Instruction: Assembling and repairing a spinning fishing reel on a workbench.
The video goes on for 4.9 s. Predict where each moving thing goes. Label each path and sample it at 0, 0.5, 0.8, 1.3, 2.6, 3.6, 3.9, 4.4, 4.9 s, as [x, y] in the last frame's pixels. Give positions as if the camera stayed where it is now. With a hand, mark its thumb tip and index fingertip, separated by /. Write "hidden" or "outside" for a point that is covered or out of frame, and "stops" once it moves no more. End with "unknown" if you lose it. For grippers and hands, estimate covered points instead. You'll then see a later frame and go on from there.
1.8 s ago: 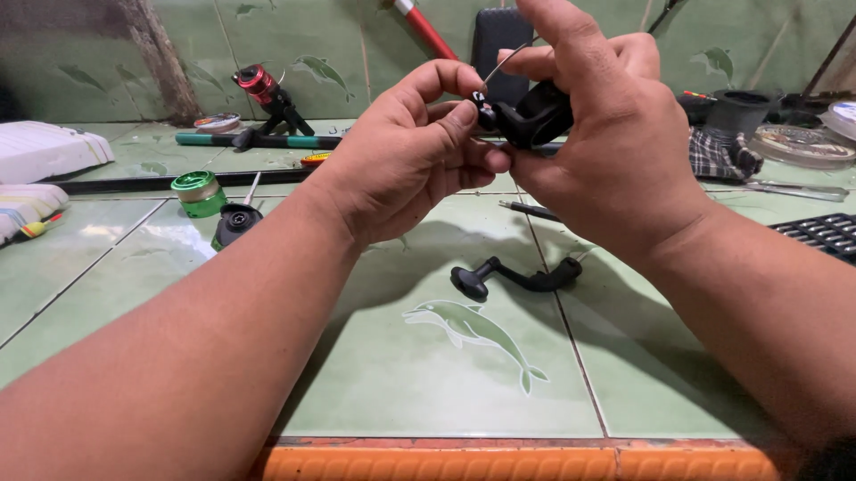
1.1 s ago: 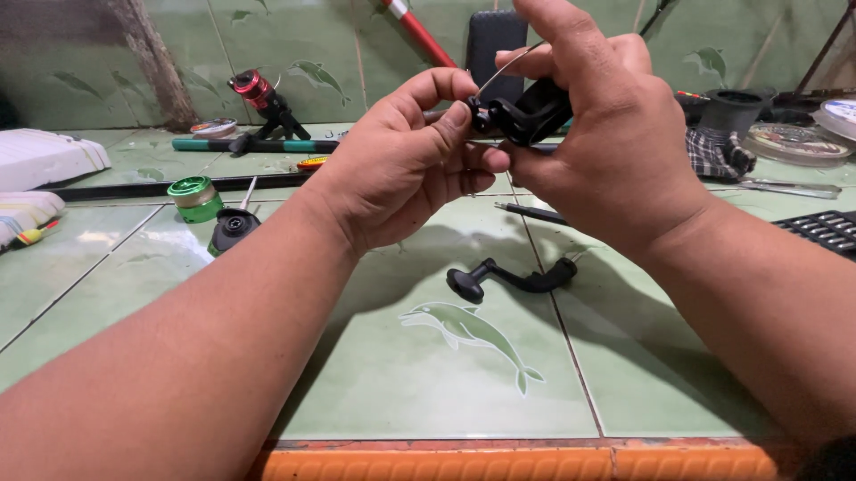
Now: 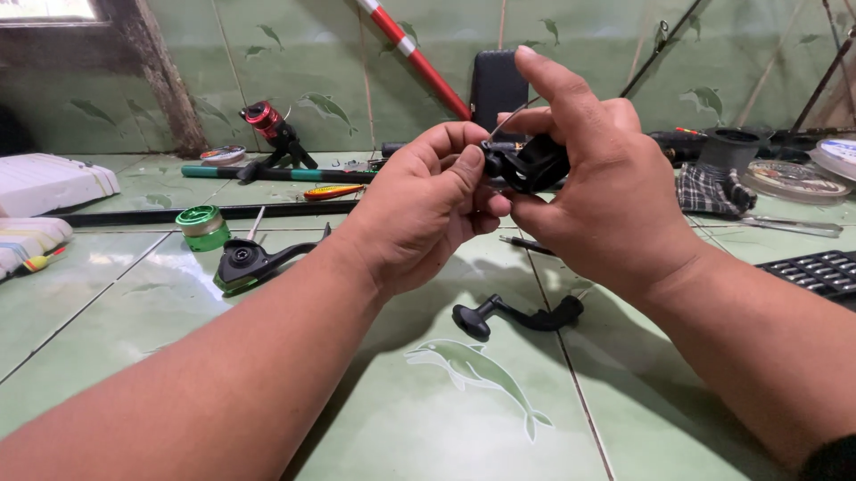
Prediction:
black reel rotor with bail wire: [531, 163] [530, 170] [519, 164] [503, 164] [404, 150] [394, 154] [397, 157] [396, 158] [403, 161]
slim black screwdriver: [534, 246] [534, 246] [534, 246] [534, 246] [534, 246] [508, 252] [508, 254] [508, 254] [514, 258]
left hand: [480, 148]/[486, 143] [488, 149]/[494, 150] [492, 138]/[495, 134] [497, 149]/[496, 123] [414, 116]/[400, 136] [405, 121]/[380, 138] [407, 124]/[377, 140] [406, 123]/[380, 141] [418, 126]/[392, 143]
right hand: [515, 205]/[522, 57] [514, 208]/[518, 67] [504, 182]/[532, 74] [519, 165]/[523, 99] [563, 199]/[560, 191] [506, 235]/[483, 225] stops

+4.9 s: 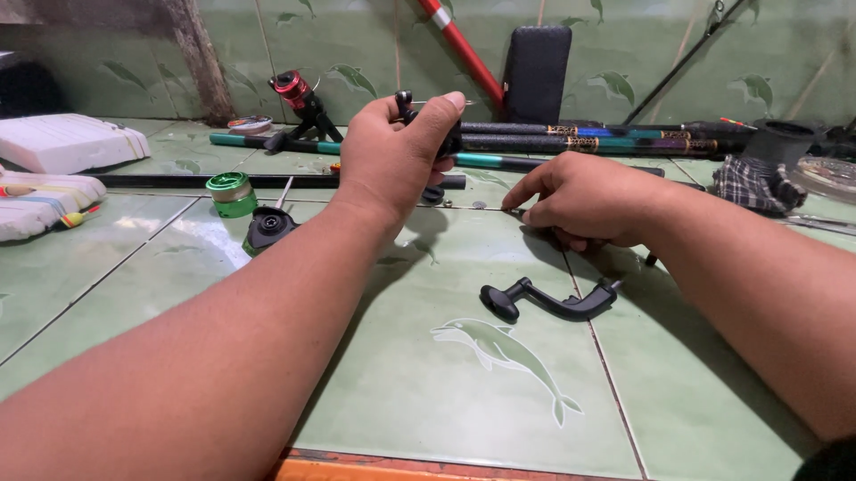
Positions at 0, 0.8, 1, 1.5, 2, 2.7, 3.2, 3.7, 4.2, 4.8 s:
black reel rotor with bail wire: [444, 135] [485, 149] [485, 150] [489, 152] [486, 149] [473, 137] [469, 130] [466, 120] stops
slim black screwdriver: [564, 237] [592, 192] [589, 191] [588, 190] [595, 190] [588, 194] [588, 190] [587, 180] [592, 172] [551, 138]
left hand: [465, 99]/[432, 117] [494, 110]/[494, 130] [497, 111]/[488, 129] [505, 114]/[498, 129] [511, 122]/[472, 121] [513, 130]/[458, 114] [508, 130]/[449, 107] [506, 120]/[443, 98] [509, 116]/[437, 98] [506, 119]/[435, 99]
right hand: [536, 219]/[514, 212] [542, 160]/[510, 134] [540, 161]/[509, 135] [541, 162]/[515, 138] [544, 160]/[516, 144] [540, 155]/[555, 186] [545, 155]/[542, 184] [544, 145]/[529, 174] [538, 155]/[534, 160] [543, 164]/[551, 154]

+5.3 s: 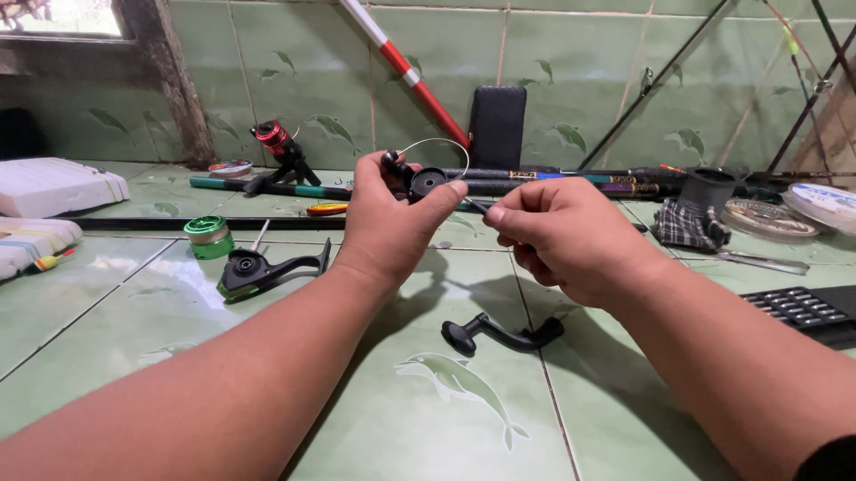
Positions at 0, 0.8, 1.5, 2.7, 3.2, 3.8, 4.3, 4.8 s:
black reel rotor with bail wire: [428, 184] [428, 192] [394, 194] [299, 157] [287, 138] [348, 184] [386, 206] [477, 256]
black and green reel body with shaft: [247, 273] [247, 273] [247, 273] [280, 280] [351, 291] [462, 282] [497, 217] [488, 206]
slim black screwdriver: [487, 212] [469, 214] [493, 253] hidden hidden [549, 292] stops
left hand: [458, 184]/[401, 161] [423, 180]/[400, 156] [381, 177]/[365, 131] [319, 124]/[295, 144] [300, 125]/[285, 112] [343, 158]/[355, 170] [389, 183]/[423, 186] [490, 238]/[516, 224]
right hand: [495, 215]/[493, 223] [492, 223]/[480, 228] [501, 258]/[502, 258] [316, 277]/[329, 280] [408, 254]/[404, 245] [488, 224]/[483, 195] [545, 183]/[551, 171] [539, 186]/[542, 177]

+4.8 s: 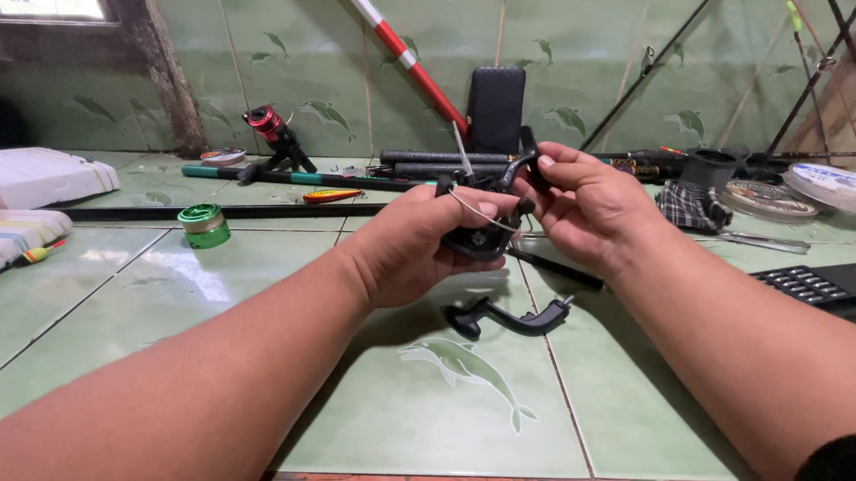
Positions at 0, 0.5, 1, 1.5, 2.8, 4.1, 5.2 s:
black reel rotor with bail wire: [479, 232] [477, 231] [477, 218] [485, 228] [488, 237] [495, 240] [492, 230]
black and green reel body with shaft: [488, 184] [464, 171] [464, 175] [475, 183] [480, 188] [498, 170] [495, 157]
small black bushing: [600, 282] [600, 282] hidden hidden [481, 178] [503, 151] [500, 140]
left hand: [491, 213]/[518, 200] [487, 205]/[496, 199] [486, 220]/[491, 202] [496, 235]/[500, 213] [495, 252]/[507, 242] [489, 253]/[518, 212] [496, 230]/[526, 177]
right hand: [540, 161]/[543, 153] [633, 281]/[625, 270] [582, 208]/[570, 198] [534, 142]/[530, 116] [495, 177]/[495, 160] [518, 147]/[529, 143] [553, 112]/[552, 110]

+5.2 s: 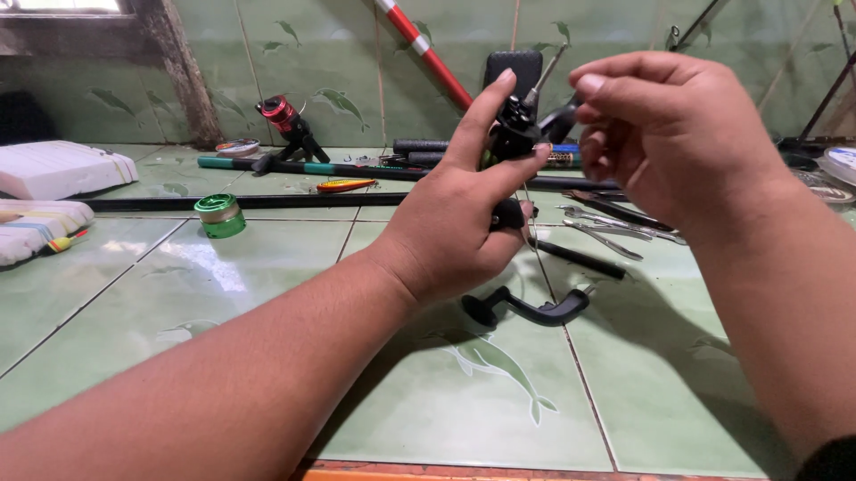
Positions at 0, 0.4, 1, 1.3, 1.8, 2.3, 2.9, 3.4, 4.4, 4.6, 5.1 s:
black reel rotor with bail wire: [511, 214] [501, 190] [419, 150] [429, 151] [462, 185] [466, 192] [471, 176] [450, 162] [447, 151] [444, 149] [440, 147]
black and green reel body with shaft: [516, 132] [502, 126] [537, 142] [515, 158] [538, 180] [543, 178] [518, 175] [491, 165] stops
small black bushing: [524, 111] [501, 100] [532, 113] [520, 141] [547, 164] [550, 160] [524, 164] [499, 154] [538, 131] [551, 120] [559, 112]
left hand: [516, 214]/[548, 157] [523, 191]/[548, 137] [422, 112]/[443, 96] [467, 161]/[481, 148] [516, 223]/[527, 174] [534, 224]/[525, 193] [533, 217]/[518, 189] [501, 188]/[490, 194] [499, 194]/[491, 176] [499, 190]/[489, 180] [497, 189]/[484, 187]
right hand: [579, 84]/[578, 83] [575, 102]/[554, 97] [592, 117]/[598, 126] [570, 133]/[562, 121] [576, 134]/[561, 116] [573, 129]/[553, 113] [558, 128]/[545, 105] [570, 120]/[571, 110] [559, 144]/[536, 144] [561, 129]/[549, 125] [556, 119]/[565, 105]

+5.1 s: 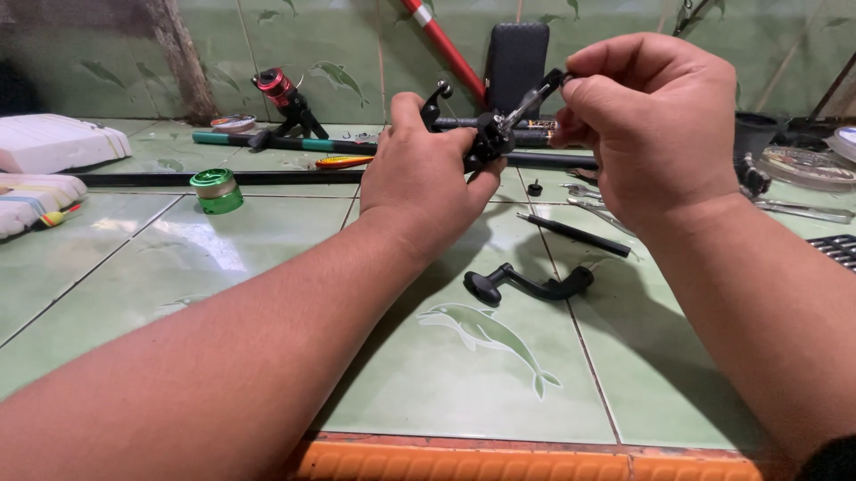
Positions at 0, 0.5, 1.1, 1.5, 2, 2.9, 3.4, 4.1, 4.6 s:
black and green reel body with shaft: [491, 139] [495, 145] [500, 136] [497, 135] [500, 139] [505, 140] [503, 148] [499, 155] [490, 140]
small black bushing: [567, 79] [556, 88] [522, 112] [509, 121] [512, 124] [516, 123] [513, 128] [507, 137] [493, 123]
left hand: [499, 164]/[485, 161] [500, 172]/[490, 155] [503, 166]/[493, 148] [507, 165]/[492, 147] [505, 174]/[493, 152] [506, 174]/[493, 158] [510, 180]/[485, 133] [510, 187]/[506, 111] [513, 165]/[490, 112]
right hand: [563, 86]/[573, 71] [554, 94]/[566, 52] [535, 111]/[550, 60] [517, 128]/[538, 74] [530, 125]/[532, 74] [545, 128]/[538, 71] [539, 128]/[531, 75] [528, 139]/[516, 90] [546, 105]/[548, 74]

